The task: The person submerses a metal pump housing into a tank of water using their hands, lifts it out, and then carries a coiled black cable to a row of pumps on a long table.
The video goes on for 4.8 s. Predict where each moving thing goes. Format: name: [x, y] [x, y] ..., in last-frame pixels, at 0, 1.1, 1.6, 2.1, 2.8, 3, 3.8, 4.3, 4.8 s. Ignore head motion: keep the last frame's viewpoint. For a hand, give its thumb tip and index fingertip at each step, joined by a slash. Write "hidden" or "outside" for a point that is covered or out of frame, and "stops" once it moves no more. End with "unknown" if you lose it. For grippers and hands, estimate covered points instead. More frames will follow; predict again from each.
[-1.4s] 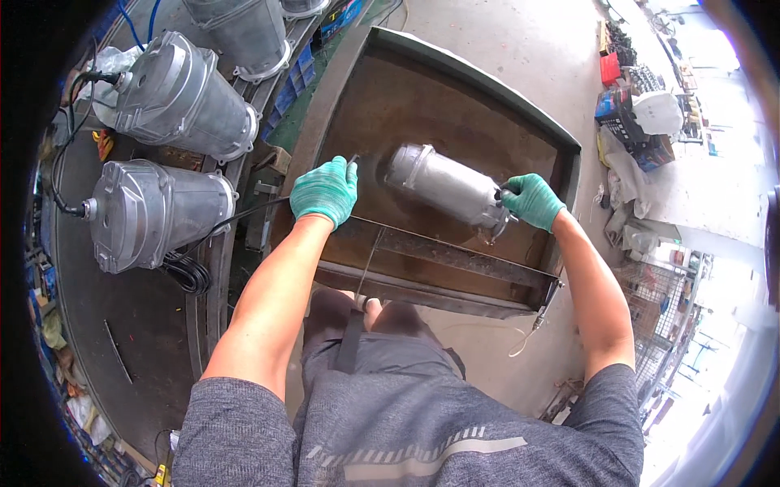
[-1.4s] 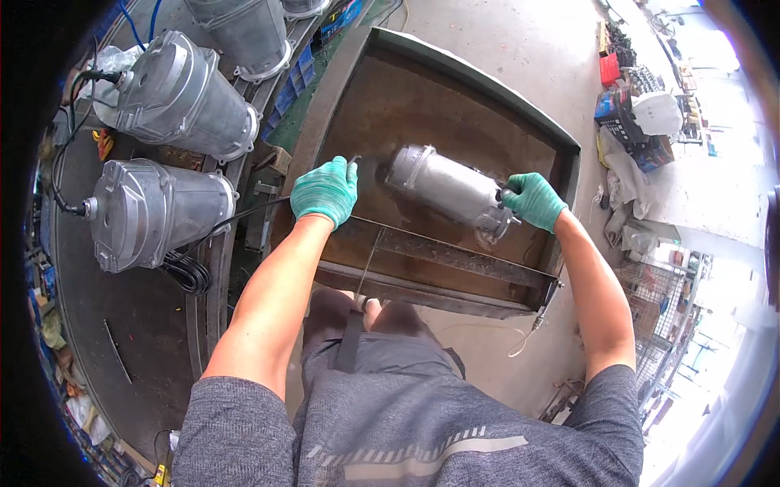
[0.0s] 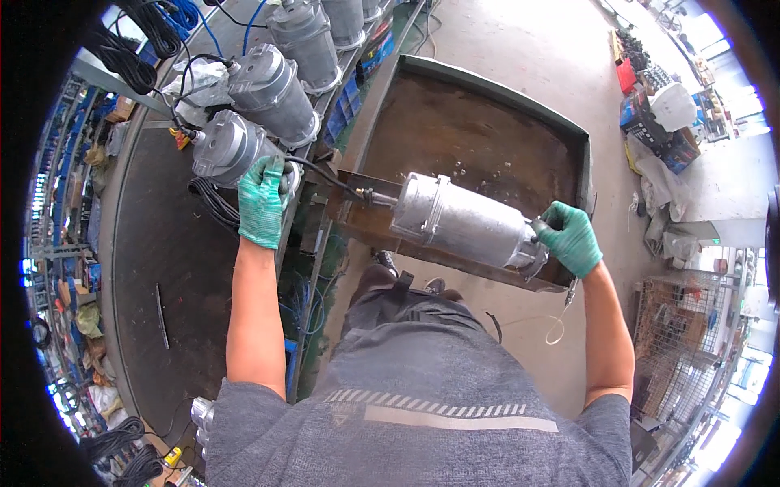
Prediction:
silver metal pump housing: [466, 225] [443, 231] [449, 228] [438, 229] [446, 233] [443, 231] [443, 230] [444, 234] [451, 234]
metal plug fitting with black tip: [375, 197] [362, 207] [377, 202] [372, 204] [379, 211] [375, 210] stops
metal air nozzle with thin hose: [534, 226] [507, 236] [510, 232] [499, 233] [505, 236] [505, 234] [507, 230] stops
left hand: [280, 157]/[290, 170] [331, 243]/[329, 216] [368, 208]/[365, 191] [374, 204]/[371, 204] [368, 224]/[375, 202] [371, 204]/[373, 201] [365, 199]/[366, 201] [359, 204]/[360, 205] [360, 196]/[358, 215]
right hand: [534, 224]/[544, 231] [504, 238]/[513, 241] [514, 240]/[518, 239] [512, 255]/[508, 249] [511, 251]/[509, 248] [509, 247]/[509, 245] [503, 253]/[515, 236] [520, 253]/[519, 254] [522, 251]/[521, 250]

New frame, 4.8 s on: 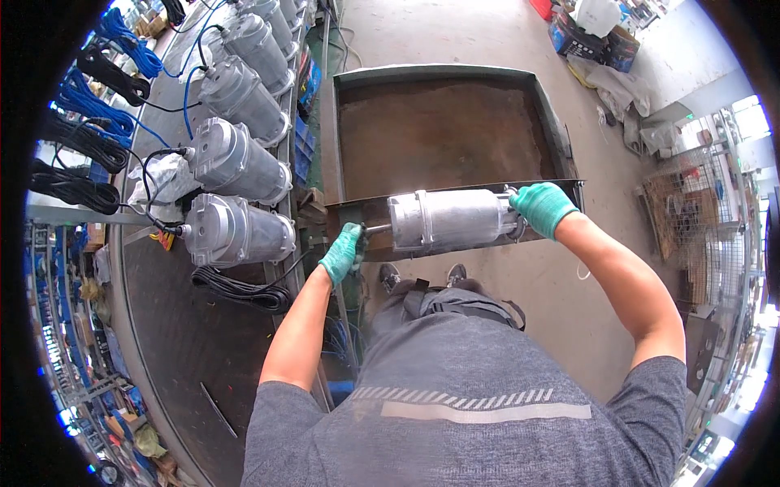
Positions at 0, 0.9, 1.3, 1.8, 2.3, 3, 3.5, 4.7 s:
coiled black cable: [241, 290] [241, 290] [241, 290] [241, 290] [241, 290] [241, 290] [241, 290] [236, 305]
metal plug fitting with black tip: [373, 229] [353, 222] stops
metal air nozzle with thin hose: [508, 195] [508, 195] [509, 196] [509, 196] [508, 195] [580, 187] [575, 204] hidden
left hand: [355, 221]/[361, 239] [405, 236]/[386, 209] [403, 236]/[385, 204] [402, 235]/[387, 203] [400, 236]/[385, 204] [399, 237]/[384, 204] [394, 239]/[380, 208] [226, 300]/[236, 299]
right hand: [525, 206]/[523, 205] [523, 205]/[524, 196] [532, 222]/[521, 213] [529, 208]/[524, 197] [524, 206]/[520, 195] [588, 197]/[590, 197] [575, 214]/[576, 216] [515, 186]/[506, 193]

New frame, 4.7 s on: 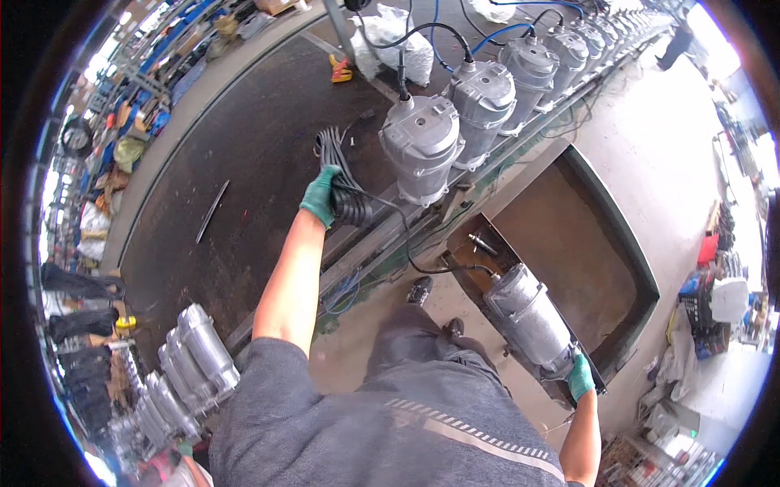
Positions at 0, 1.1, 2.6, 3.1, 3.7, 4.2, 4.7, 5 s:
silver metal pump housing: [531, 319] [294, 323] [228, 323] stops
coiled black cable: [340, 180] hidden [84, 364] [63, 302] [70, 278] [79, 281] [75, 281] [80, 275]
right hand: [574, 347]/[562, 343] [358, 337]/[351, 336] [382, 326]/[383, 321] [479, 347]/[478, 346] [470, 350]/[469, 347] [472, 361]/[471, 357] [480, 381]/[478, 380] [479, 409]/[477, 408]

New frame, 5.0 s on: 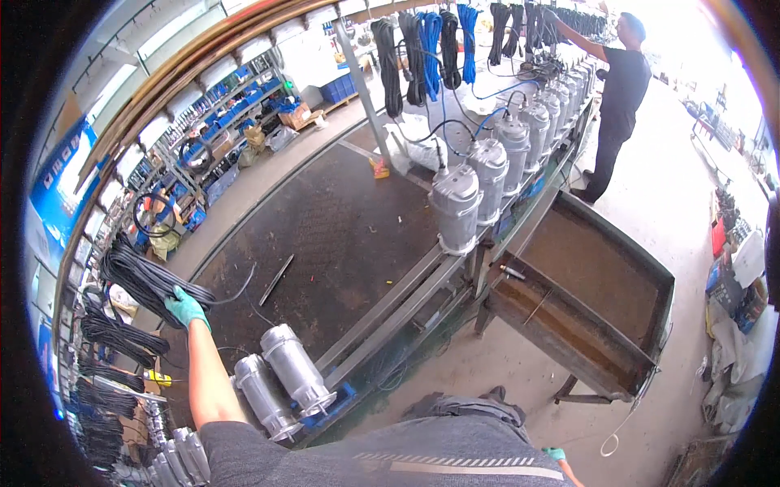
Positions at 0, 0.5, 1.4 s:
coiled black cable: [156, 282] [170, 265] [170, 265]
left hand: [180, 284]/[173, 295] [293, 282]/[289, 275] [398, 119]/[391, 121]
right hand: [545, 445]/[542, 447] [557, 413]/[554, 415] [536, 440]/[535, 442]

